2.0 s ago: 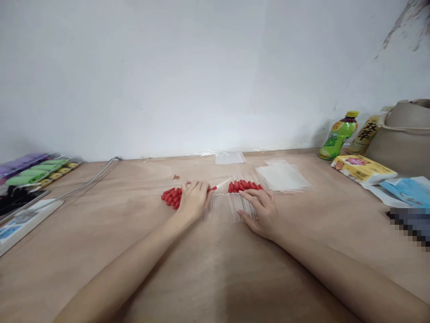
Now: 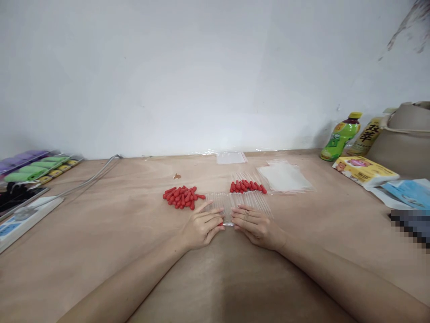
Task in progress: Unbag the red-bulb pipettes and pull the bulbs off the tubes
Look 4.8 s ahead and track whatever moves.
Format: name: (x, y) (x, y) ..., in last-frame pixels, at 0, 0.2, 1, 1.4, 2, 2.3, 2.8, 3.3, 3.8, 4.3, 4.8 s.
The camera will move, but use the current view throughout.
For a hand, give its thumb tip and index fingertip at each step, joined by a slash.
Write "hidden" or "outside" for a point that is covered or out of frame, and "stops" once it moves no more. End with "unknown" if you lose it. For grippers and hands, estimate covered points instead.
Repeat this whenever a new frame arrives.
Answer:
red pipette bulb: (221, 224) (221, 226) (169, 170) (165, 186) hidden hidden hidden hidden hidden hidden hidden
clear pipette tube: (230, 224) (230, 226) (240, 202) hidden hidden hidden hidden hidden hidden hidden hidden
red pipette bulb: hidden hidden hidden hidden hidden hidden (233, 187) (237, 185) (223, 194) (221, 214) (222, 217)
clear pipette tube: hidden hidden hidden hidden hidden hidden hidden hidden (234, 187) (234, 214) (232, 216)
left hand: (222, 226)/(226, 225) (221, 226)/(225, 225) (171, 174)/(168, 164) (176, 185)/(171, 184) (170, 182)/(170, 188) (167, 180)/(168, 185) (228, 190)/(226, 186) (242, 184)/(240, 185) (220, 198)/(217, 193) (214, 219)/(217, 214) (223, 219)/(227, 215)
right hand: (239, 227)/(229, 223) (241, 227)/(232, 223) (242, 200)/(237, 200) (230, 211)/(234, 203) (232, 211)/(236, 203) (235, 210)/(239, 203) (238, 217)/(238, 210) (243, 213)/(242, 209) (247, 207)/(248, 186) (241, 214)/(238, 212) (237, 219)/(234, 215)

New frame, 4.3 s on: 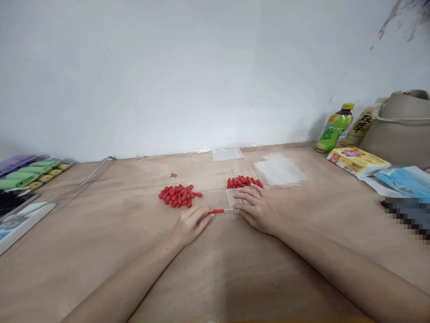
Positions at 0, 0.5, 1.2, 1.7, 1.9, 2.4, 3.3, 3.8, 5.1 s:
red pipette bulb: (218, 211) (219, 214) (222, 216) (221, 220) (221, 221) (197, 202) (161, 174) (162, 180) hidden
clear pipette tube: (231, 211) (229, 213) (227, 216) (228, 219) (228, 220) (234, 209) (226, 202) hidden hidden
left hand: (211, 216)/(214, 212) (220, 216)/(224, 212) (222, 218)/(226, 214) (220, 221)/(224, 220) (220, 222)/(224, 221) (208, 214)/(214, 214) (170, 172)/(162, 172) (169, 180)/(167, 179) (237, 186)/(228, 184)
right hand: (238, 210)/(235, 208) (234, 215)/(231, 212) (232, 218)/(224, 212) (233, 222)/(227, 217) (235, 223)/(228, 217) (247, 212)/(237, 208) (227, 199)/(225, 202) (222, 214)/(222, 205) (242, 213)/(241, 214)

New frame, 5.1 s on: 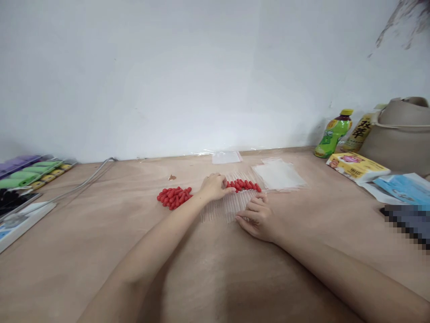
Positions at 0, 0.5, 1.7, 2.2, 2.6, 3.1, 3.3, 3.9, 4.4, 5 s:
red pipette bulb: (226, 184) (217, 184) (218, 218) (218, 224) (218, 226) (217, 233) (203, 217) (164, 179) (158, 189) hidden
clear pipette tube: hidden (223, 175) (225, 218) (224, 223) (226, 225) (226, 232) (234, 213) (222, 200) hidden hidden
left hand: (235, 190)/(226, 187) (216, 189)/(215, 189) (219, 221)/(222, 216) (219, 224)/(223, 222) (219, 227)/(223, 225) (220, 235)/(221, 232) (204, 218)/(209, 214) (166, 182)/(161, 177) (168, 186)/(163, 187) (207, 191)/(203, 193)
right hand: (239, 217)/(238, 218) (242, 212)/(238, 207) (229, 220)/(224, 214) (229, 224)/(223, 222) (233, 227)/(226, 224) (242, 231)/(229, 228) (244, 217)/(235, 212) (224, 200)/(223, 203) (214, 216)/(220, 210) (230, 218)/(230, 219)

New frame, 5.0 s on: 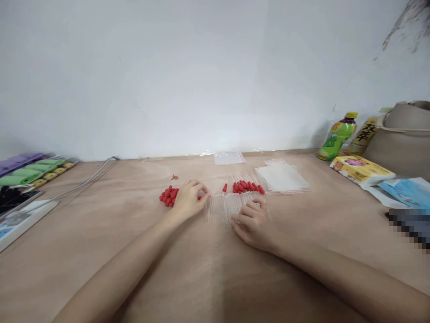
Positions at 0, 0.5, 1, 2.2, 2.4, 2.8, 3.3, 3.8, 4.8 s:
red pipette bulb: (225, 188) (216, 195) (206, 203) (221, 220) (221, 222) (220, 226) (220, 227) (207, 205) (179, 190)
clear pipette tube: (226, 179) (225, 188) (222, 199) (228, 220) (228, 222) (227, 226) (229, 226) (235, 199) (223, 205)
left hand: (210, 192)/(206, 194) (228, 185)/(222, 190) (205, 205)/(205, 204) (221, 222)/(225, 215) (221, 223)/(226, 220) (221, 227)/(224, 225) (220, 228)/(224, 226) (204, 211)/(211, 200) (187, 194)/(184, 193)
right hand: (234, 219)/(234, 221) (230, 239)/(229, 210) (230, 225)/(235, 199) (231, 221)/(226, 217) (231, 222)/(226, 221) (234, 226)/(227, 225) (238, 228)/(231, 224) (243, 208)/(236, 202) (210, 220)/(218, 210)

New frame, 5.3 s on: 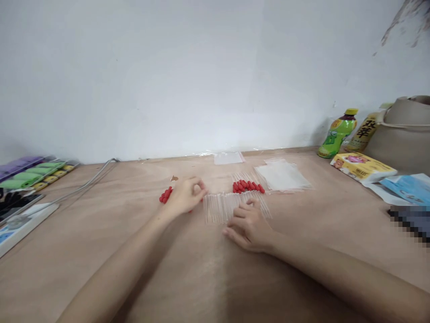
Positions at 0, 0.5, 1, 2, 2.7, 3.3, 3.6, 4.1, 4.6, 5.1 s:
red pipette bulb: (235, 188) (235, 185) (230, 182) (215, 219) (224, 222) (222, 229) (207, 223) (173, 179) (172, 194) (173, 194)
clear pipette tube: hidden hidden (235, 173) (230, 218) (230, 222) (229, 229) (243, 210) (247, 204) (227, 205) hidden
left hand: (206, 188)/(203, 189) (244, 191)/(239, 183) (236, 180)/(235, 182) (214, 227)/(216, 210) (225, 223)/(228, 216) (223, 228)/(226, 227) (212, 223)/(215, 221) (173, 184)/(174, 176) (181, 194)/(179, 192) (181, 190)/(181, 190)
right hand: (224, 229)/(231, 228) (239, 229)/(233, 220) (240, 229)/(233, 221) (235, 219)/(228, 213) (232, 223)/(226, 217) (235, 230)/(228, 225) (250, 217)/(241, 213) (244, 201)/(237, 198) (228, 200)/(225, 201) (212, 222)/(222, 206)

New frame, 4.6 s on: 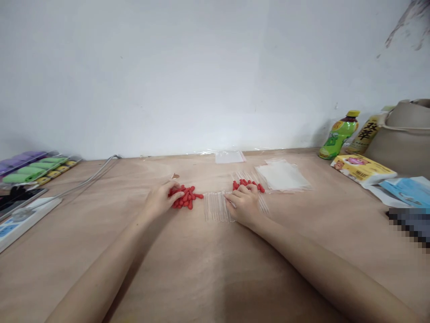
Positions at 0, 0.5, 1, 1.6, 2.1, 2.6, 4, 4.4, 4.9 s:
red pipette bulb: hidden hidden (235, 187) (228, 181) (218, 216) (218, 217) (219, 224) (203, 220) (189, 183)
clear pipette tube: hidden hidden hidden (232, 173) (232, 215) (230, 217) (228, 225) (243, 210) (241, 201)
left hand: (183, 191)/(180, 190) (183, 187)/(183, 187) (226, 189)/(222, 189) (230, 183)/(227, 187) (213, 218)/(214, 216) (220, 222)/(223, 210) (218, 224)/(221, 225) (207, 221)/(211, 222) (187, 188)/(191, 178)
right hand: (228, 198)/(226, 199) (212, 219)/(222, 204) (236, 227)/(241, 226) (243, 217)/(243, 216) (237, 222)/(233, 210) (236, 217)/(234, 217) (240, 225)/(232, 223) (249, 215)/(241, 211) (238, 198)/(234, 197)

